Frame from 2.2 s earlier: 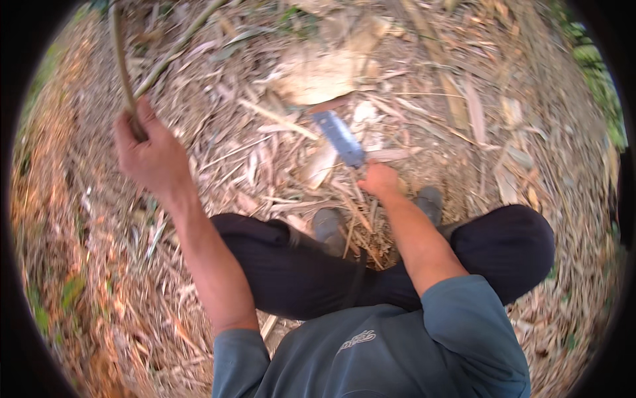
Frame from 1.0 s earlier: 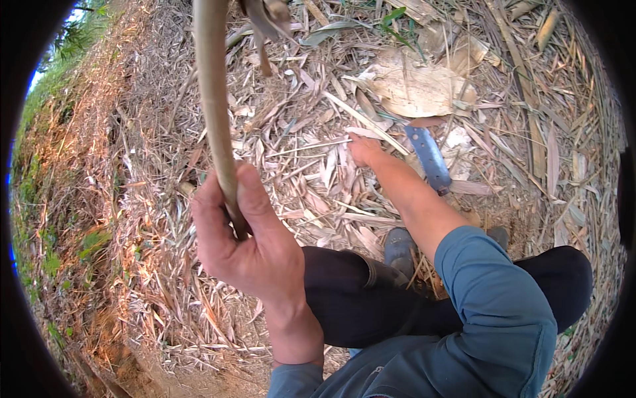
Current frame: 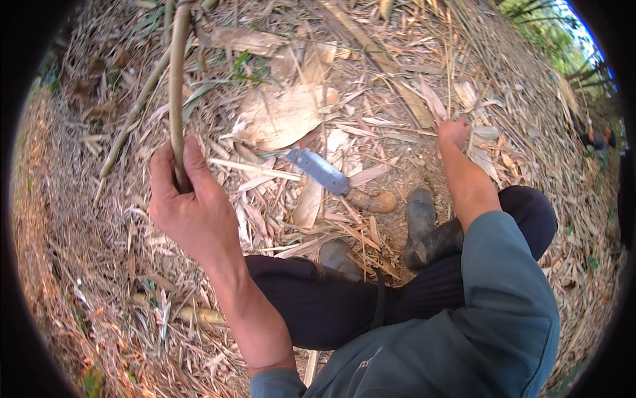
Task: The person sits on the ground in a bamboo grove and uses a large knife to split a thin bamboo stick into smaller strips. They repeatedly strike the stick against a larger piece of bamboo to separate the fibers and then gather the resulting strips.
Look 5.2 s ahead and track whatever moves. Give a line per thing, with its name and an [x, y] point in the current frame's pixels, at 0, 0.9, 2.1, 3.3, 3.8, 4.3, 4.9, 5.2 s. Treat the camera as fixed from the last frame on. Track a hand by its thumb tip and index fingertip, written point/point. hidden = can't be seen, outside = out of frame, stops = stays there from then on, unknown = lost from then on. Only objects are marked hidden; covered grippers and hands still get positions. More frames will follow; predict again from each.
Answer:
large knife with wooden handle: [340, 186] [319, 122] [273, 47] [104, 57] [103, 54] [104, 60] [107, 58] [108, 56]
thin bamboo stick: [177, 75] [221, 201] [107, 138] [116, 105] [114, 96] [122, 97] [118, 96] [116, 97]
left hand: [198, 130]/[195, 139] [223, 115]/[221, 119] [111, 119]/[114, 124] [118, 73]/[122, 78] [118, 69]/[120, 75] [124, 65]/[128, 71] [122, 65]/[122, 69] [121, 71]/[120, 70]
right hand: [455, 120]/[463, 119] [372, 115]/[370, 98] [307, 45]/[313, 43] [127, 51]/[129, 44] [129, 47]/[129, 41] [130, 49]/[129, 43] [134, 46]/[135, 40] [135, 46]/[136, 40]

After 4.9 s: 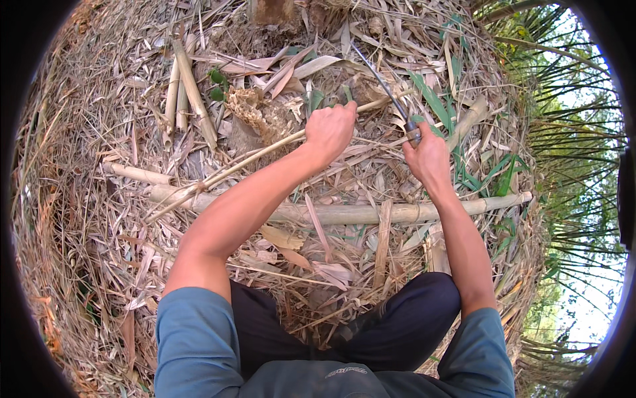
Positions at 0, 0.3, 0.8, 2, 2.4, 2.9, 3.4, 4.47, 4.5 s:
large knife with wooden handle: [394, 99] [396, 94] [395, 99] [391, 99] [532, 45] [397, 100] [408, 93] [386, 93] [386, 99]
thin bamboo stick: [286, 141] [281, 132] [279, 126] [276, 136] [273, 139] [282, 134] [298, 135] [300, 127] [300, 127]
left hand: [357, 115]/[346, 113] [341, 112]/[341, 107] [352, 105]/[348, 104] [358, 100]/[334, 116] [363, 105]/[338, 119] [367, 107]/[350, 108] [365, 98]/[359, 116] [359, 97]/[347, 105] [359, 98]/[347, 105]
right hand: [410, 142]/[418, 129] [407, 139]/[417, 128] [405, 139]/[413, 130] [403, 136]/[411, 126] [490, 63]/[489, 56] [401, 135]/[407, 135] [410, 133]/[415, 131] [395, 129]/[405, 120] [395, 130]/[405, 122]

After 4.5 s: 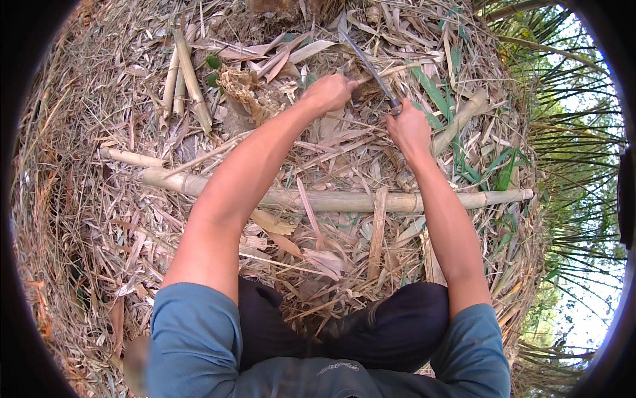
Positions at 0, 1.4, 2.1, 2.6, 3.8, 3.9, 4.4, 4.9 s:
large knife with wooden handle: [381, 83] [375, 78] [373, 67] [398, 86] [395, 96] [396, 95] [439, 93] [425, 76]
thin bamboo stick: [293, 111] [291, 119] [303, 120] [278, 128] [278, 120] [284, 111] [308, 53] [318, 65]
left hand: [353, 82]/[342, 90] [322, 107]/[315, 106] [327, 110]/[320, 111] [311, 110]/[304, 120] [317, 96]/[312, 115] [316, 83]/[318, 98] [278, 13]/[288, 11] [294, 60]/[292, 58]
right hand: [389, 114]/[400, 106] [388, 115]/[398, 106] [390, 106]/[401, 99] [398, 115]/[403, 109] [387, 117]/[389, 123] [390, 121]/[391, 127] [420, 108]/[418, 113] [417, 108]/[419, 111]

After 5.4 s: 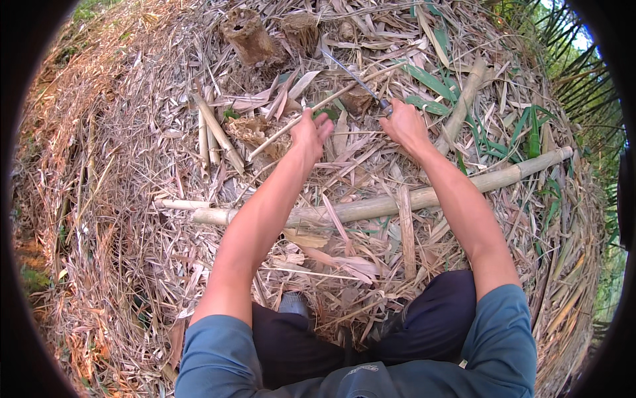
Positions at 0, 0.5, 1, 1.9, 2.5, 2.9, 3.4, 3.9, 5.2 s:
large knife with wooden handle: [368, 90] [367, 87] [356, 87] [355, 88] [358, 86] [376, 82] [377, 71] [367, 87] [391, 81]
thin bamboo stick: [323, 103] [323, 113] [324, 116] [325, 117] [325, 109] [328, 112] [314, 110] [319, 118] [304, 135]
left hand: [309, 111]/[311, 114] [318, 119]/[311, 123] [321, 125]/[314, 128] [324, 125]/[316, 125] [318, 124]/[315, 121] [320, 124]/[316, 126] [310, 114]/[309, 126] [319, 114]/[318, 136] [308, 128]/[314, 145]
right hand: [383, 118]/[392, 110] [387, 115]/[394, 101] [377, 113]/[386, 101] [377, 114]/[382, 102] [379, 114]/[384, 103] [371, 105]/[374, 108] [392, 102]/[399, 98] [386, 114]/[393, 102] [392, 109]/[396, 113]

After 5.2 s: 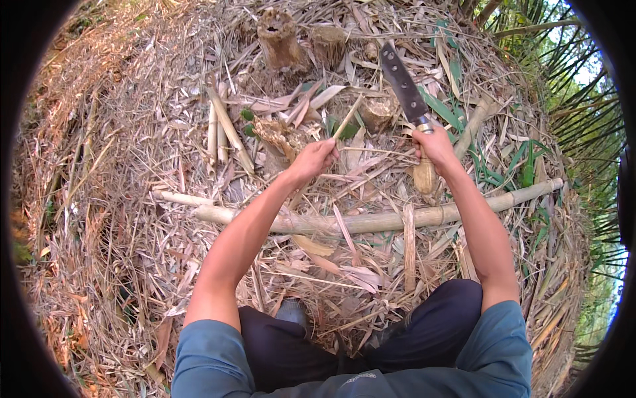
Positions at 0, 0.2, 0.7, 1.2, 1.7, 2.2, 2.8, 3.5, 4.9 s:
large knife with wooden handle: [414, 107] [428, 91] [378, 188] [402, 201] [412, 202] [423, 195] [405, 193] [431, 187] [459, 257]
thin bamboo stick: [328, 146] [326, 146] [289, 234] [282, 232] [335, 198] hidden hidden [391, 215] hidden
left hand: [333, 140]/[335, 157] [324, 147]/[331, 160] [279, 202]/[289, 204] [276, 202]/[279, 207] [332, 210]/[335, 204] [330, 184]/[334, 182] [346, 194]/[348, 199] [379, 239]/[376, 244] [303, 341]/[302, 339]
right hand: [412, 133]/[415, 137] [410, 121]/[413, 124] [366, 199]/[367, 204] [397, 190]/[395, 197] [400, 196]/[397, 199] [407, 184]/[402, 189] [394, 180]/[385, 185] [422, 171]/[416, 182] [446, 259]/[443, 262]

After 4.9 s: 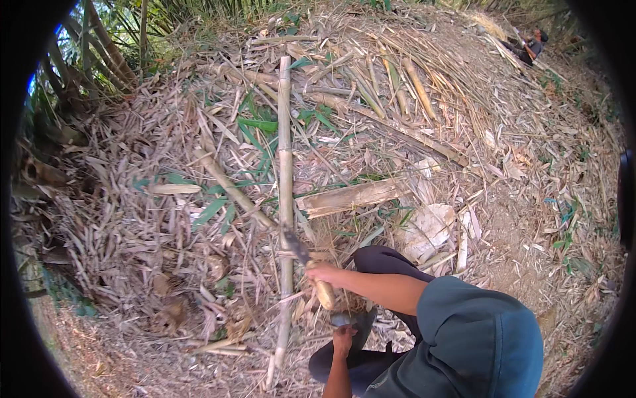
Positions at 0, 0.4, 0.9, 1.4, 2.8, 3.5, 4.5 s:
large knife with wooden handle: [308, 262] [411, 266] [477, 325] hidden hidden [526, 183] [504, 196]
left hand: [348, 328]/[349, 326] [319, 380]/[322, 378] outside [313, 385]/[313, 384] [358, 170]/[349, 180] [346, 76]/[346, 86] [355, 74]/[355, 81]
right hand: [306, 275]/[307, 276] [406, 274]/[411, 278] [468, 333]/[467, 335] [454, 355]/[451, 358] [499, 300]/[493, 309] [537, 195]/[530, 202] [527, 224]/[518, 233]

